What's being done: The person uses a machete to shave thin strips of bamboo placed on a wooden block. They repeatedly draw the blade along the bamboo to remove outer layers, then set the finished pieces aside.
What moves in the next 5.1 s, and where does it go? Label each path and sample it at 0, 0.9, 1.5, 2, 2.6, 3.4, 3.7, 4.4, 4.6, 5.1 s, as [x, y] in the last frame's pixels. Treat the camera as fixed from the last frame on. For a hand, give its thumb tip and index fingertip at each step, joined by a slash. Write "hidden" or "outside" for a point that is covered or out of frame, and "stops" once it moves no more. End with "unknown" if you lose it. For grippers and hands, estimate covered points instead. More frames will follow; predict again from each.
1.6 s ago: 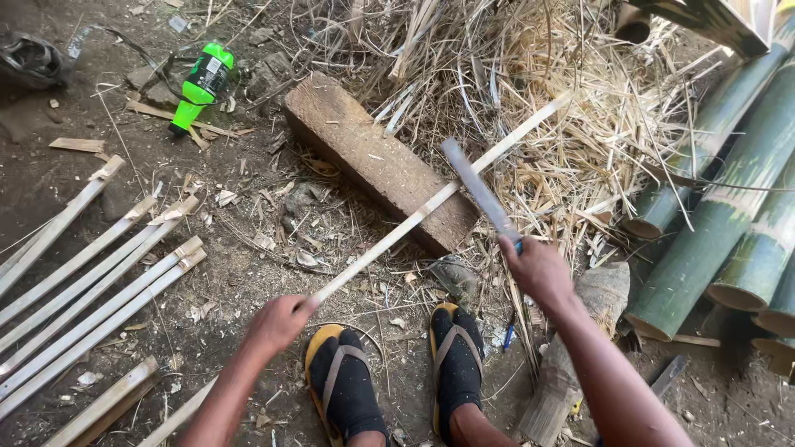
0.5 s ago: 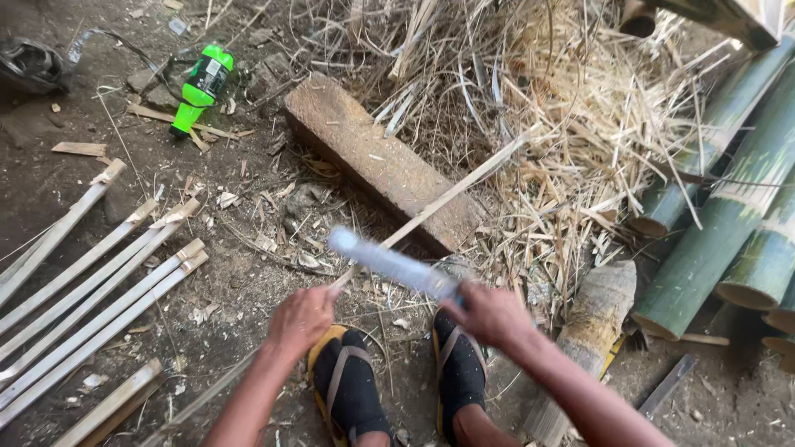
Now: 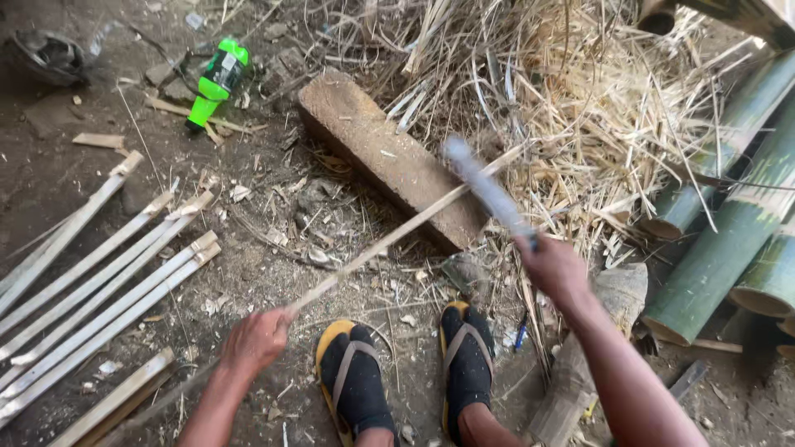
machete: [494, 199] [465, 209] [498, 197] [454, 222] [393, 257] [405, 257] [454, 204] [395, 241] [381, 260] [409, 245]
thin bamboo strip: [323, 288] [333, 281] [309, 292] [306, 287] [321, 279] [310, 291] [301, 297] [340, 271] [330, 274] [294, 297]
left hand: [286, 313]/[290, 321] [313, 293]/[309, 307] [263, 322]/[258, 338] [282, 302]/[275, 322] [338, 264]/[335, 277] [301, 293]/[299, 307] [277, 310]/[273, 318] [352, 272]/[351, 282] [345, 272]/[345, 279] [275, 316]/[272, 332]
right hand: [516, 243]/[527, 259] [483, 256]/[500, 270] [519, 245]/[533, 262] [489, 254]/[508, 270] [432, 291]/[459, 300] [451, 285]/[476, 285] [486, 246]/[505, 259] [433, 278]/[456, 284] [428, 287]/[451, 292] [457, 270]/[479, 277]

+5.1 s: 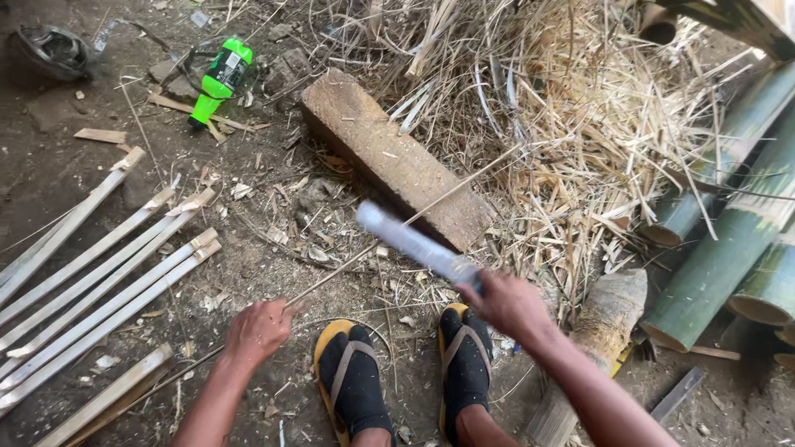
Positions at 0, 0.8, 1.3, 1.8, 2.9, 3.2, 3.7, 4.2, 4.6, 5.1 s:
machete: [422, 248] [469, 236] [518, 197] [510, 191] [514, 214] [520, 248] [566, 223] [494, 208] [506, 216] [423, 248]
thin bamboo strip: [304, 293] [296, 306] [282, 305] [322, 293] [466, 229] [515, 187] [523, 161] [470, 215] [402, 252] [349, 278]
left hand: [285, 311]/[281, 327] [277, 320]/[269, 335] [249, 327]/[247, 330] [323, 276]/[314, 288] [421, 272]/[410, 255] [492, 264]/[491, 236] [419, 246]/[410, 232] [427, 262]/[417, 248] [381, 281]/[368, 282] [359, 277]/[351, 285]
right hand: [469, 277]/[490, 284] [510, 265]/[528, 275] [534, 252]/[547, 271] [497, 268]/[494, 231] [512, 279]/[539, 265] [512, 293]/[520, 291] [521, 287]/[533, 281] [491, 295]/[512, 273] [514, 287]/[537, 265] [455, 306]/[475, 299]

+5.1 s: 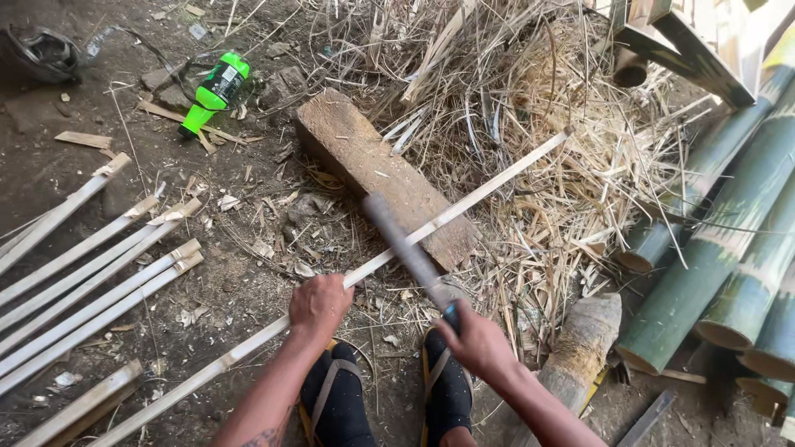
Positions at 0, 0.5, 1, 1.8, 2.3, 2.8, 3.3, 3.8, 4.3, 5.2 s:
machete: [412, 258] [423, 241] [470, 217] [394, 271] [476, 210] [471, 220] [419, 252] [448, 233] [410, 250] [445, 235]
thin bamboo strip: [335, 286] [311, 295] [301, 299] [286, 307] [270, 312] [269, 313] [283, 307] [296, 294] [315, 286] [321, 287]
left hand: [345, 284]/[337, 292] [310, 298]/[306, 299] [264, 321]/[265, 317] [304, 298]/[303, 299] [272, 307]/[275, 299] [277, 313]/[271, 307] [281, 309]/[279, 296] [330, 278]/[321, 275] [304, 289]/[300, 297] [356, 271]/[344, 271]
right hand: [442, 317]/[460, 310] [441, 306]/[460, 295] [484, 276]/[503, 277] [447, 318]/[464, 303] [481, 272]/[502, 266] [480, 283]/[500, 284] [461, 298]/[477, 285] [463, 294]/[484, 293] [434, 307]/[452, 308] [453, 297]/[471, 299]

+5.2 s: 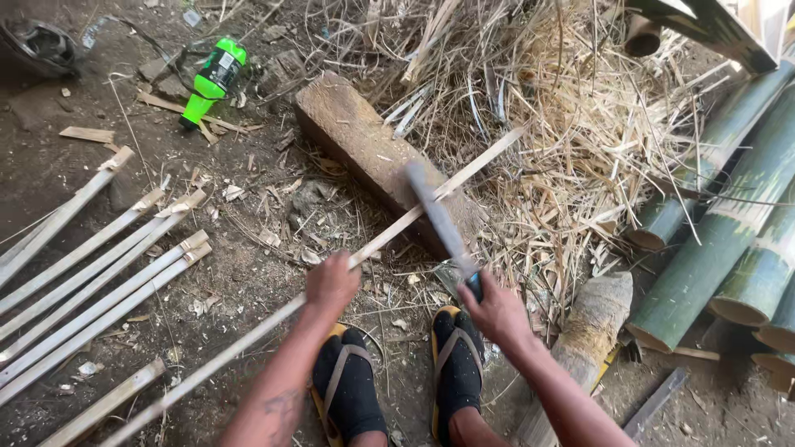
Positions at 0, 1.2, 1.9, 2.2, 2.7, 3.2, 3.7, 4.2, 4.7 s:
machete: [445, 230] [410, 255] [449, 233] [459, 222] [417, 246] [397, 261] [432, 234] [411, 236] [389, 247]
thin bamboo strip: [323, 284] [296, 305] [304, 291] [298, 297] [331, 288] [305, 293] [334, 275] [325, 280] [320, 283]
left hand: [357, 267]/[346, 268] [293, 304]/[289, 306] [316, 295]/[306, 270] [273, 312]/[271, 301] [344, 269]/[344, 281] [303, 295]/[299, 309] [331, 289]/[328, 296] [326, 287]/[324, 299] [339, 279]/[335, 288]
right hand: [454, 291]/[473, 293] [455, 300]/[474, 293] [472, 301]/[493, 281] [479, 282]/[499, 274] [447, 306]/[468, 306] [448, 311]/[465, 297] [462, 290]/[478, 289] [451, 288]/[468, 287] [424, 302]/[446, 291]

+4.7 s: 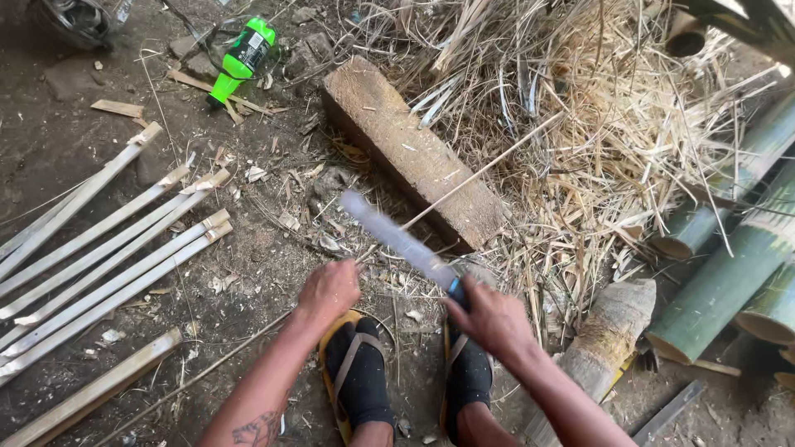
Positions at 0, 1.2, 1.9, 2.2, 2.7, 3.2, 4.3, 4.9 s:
machete: [406, 246] [450, 250] [460, 239] [398, 270] [415, 256] [427, 259] [484, 218] [479, 210]
thin bamboo strip: [335, 278] [296, 296] [346, 284] [362, 280] [313, 307] [287, 299] [317, 296] [302, 302]
left hand: [354, 275]/[350, 283] [269, 309]/[264, 325] [336, 288]/[334, 300] [357, 288]/[355, 296] [350, 294]/[335, 304] [290, 298]/[280, 316] [311, 291]/[306, 302] [346, 293]/[328, 291]
right hand: [440, 303]/[463, 294] [499, 290]/[518, 279] [479, 298]/[500, 304] [442, 328]/[462, 314] [456, 315]/[473, 311] [466, 307]/[487, 299] [490, 279]/[513, 287] [499, 265]/[519, 268]

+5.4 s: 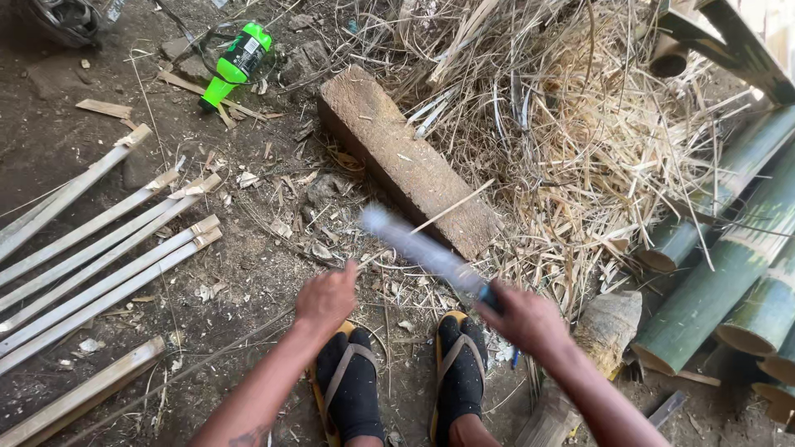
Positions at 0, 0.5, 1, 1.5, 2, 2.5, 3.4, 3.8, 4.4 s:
machete: [431, 256] [421, 245] [438, 240] [300, 284] [228, 338] [328, 294] [505, 238] [480, 248] [433, 262]
thin bamboo strip: [292, 310] [271, 314] [206, 367] outside [116, 399] stops
pale bamboo strip with nodes: [111, 299] [111, 299] [111, 299] [111, 299] [111, 299] outside [407, 233] [474, 215] [494, 213]
left hand: [340, 274]/[343, 277] [307, 290]/[307, 290] [376, 261]/[371, 242] [208, 369]/[204, 372] [148, 350]/[136, 308] [200, 311]/[198, 312] [396, 266]/[385, 213] [368, 262]/[363, 261] [360, 290]/[352, 293]
right hand: [478, 302]/[492, 296] [460, 298]/[480, 291] [448, 282]/[446, 296] [349, 351]/[367, 339] [285, 398]/[308, 378] [365, 354]/[382, 337] [467, 313]/[476, 308] [469, 323]/[487, 313] [462, 328]/[484, 324]

